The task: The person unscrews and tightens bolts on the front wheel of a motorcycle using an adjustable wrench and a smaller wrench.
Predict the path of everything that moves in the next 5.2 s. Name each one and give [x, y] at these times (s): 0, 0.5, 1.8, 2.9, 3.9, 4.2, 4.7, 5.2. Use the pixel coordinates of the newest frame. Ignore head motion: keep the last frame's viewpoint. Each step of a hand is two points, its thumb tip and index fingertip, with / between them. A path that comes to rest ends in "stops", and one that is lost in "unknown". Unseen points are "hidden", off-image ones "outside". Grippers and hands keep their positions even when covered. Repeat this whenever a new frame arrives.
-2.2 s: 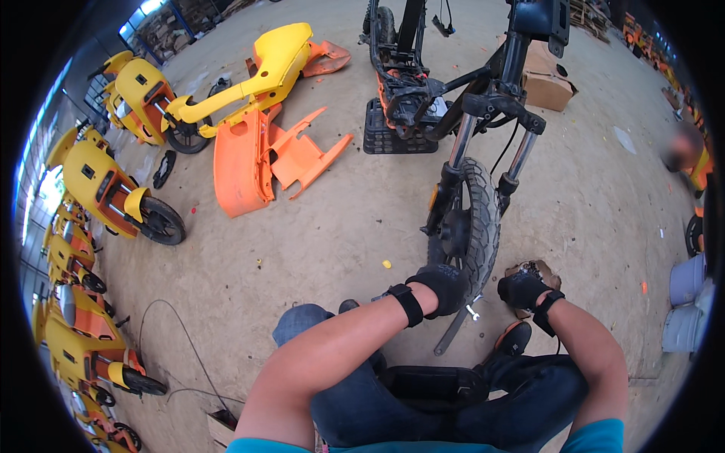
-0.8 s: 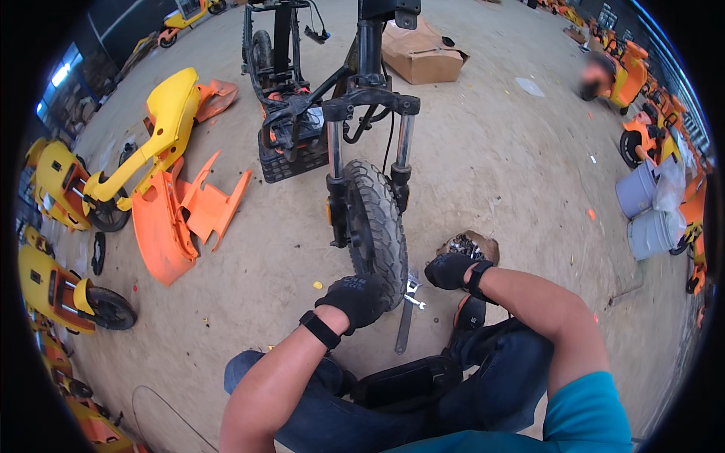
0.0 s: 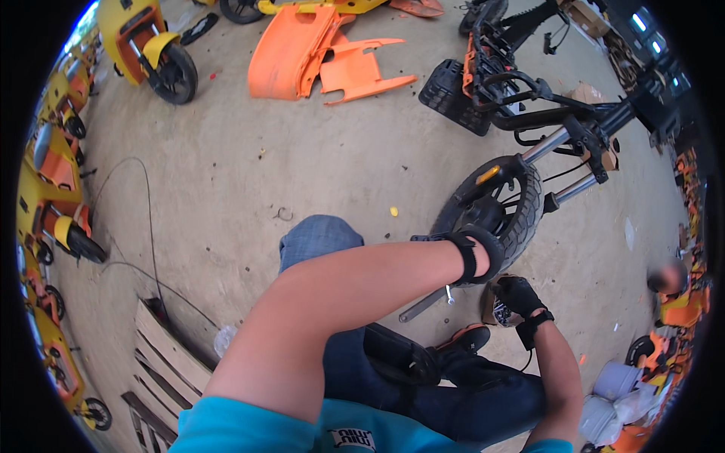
left hand: [487, 266]/[487, 256] [514, 260]/[513, 251] [489, 245]/[511, 199] [469, 277]/[476, 256] [449, 328]/[451, 321] [450, 326]/[447, 323] [456, 326]/[457, 320] [461, 315]/[459, 303]
right hand: [495, 288]/[499, 289] [540, 258]/[539, 257] [489, 303]/[505, 279] [462, 318]/[473, 301] [461, 342]/[469, 325] [458, 338]/[462, 323] [465, 334]/[467, 318] [467, 328]/[472, 312]

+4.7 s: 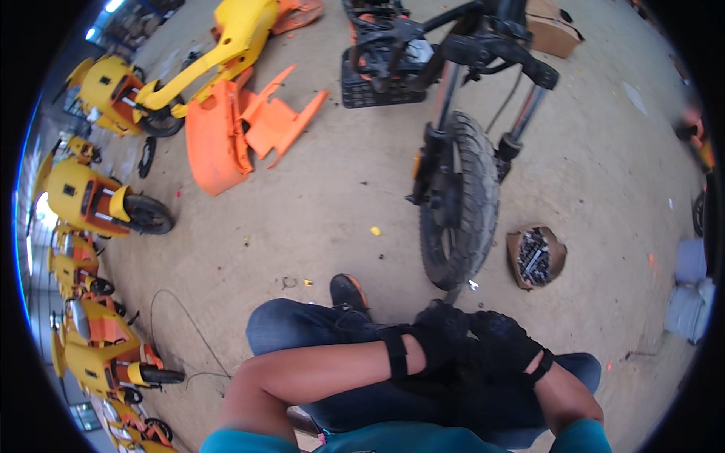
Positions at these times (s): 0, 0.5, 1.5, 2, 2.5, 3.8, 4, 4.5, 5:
left hand: [459, 336]/[459, 328] [457, 326]/[451, 313] [433, 272]/[443, 258] [443, 275]/[452, 264] [444, 276]/[450, 260] [436, 274]/[442, 257] [437, 275]/[442, 259] [445, 275]/[448, 257] [436, 274]/[433, 249]
right hand: [467, 344]/[467, 325] [467, 337]/[471, 316] [447, 272]/[495, 231] [447, 262]/[492, 227] [450, 262]/[494, 225] [447, 255]/[495, 223] [449, 254]/[494, 224] [449, 253]/[489, 221] [460, 257]/[500, 217]

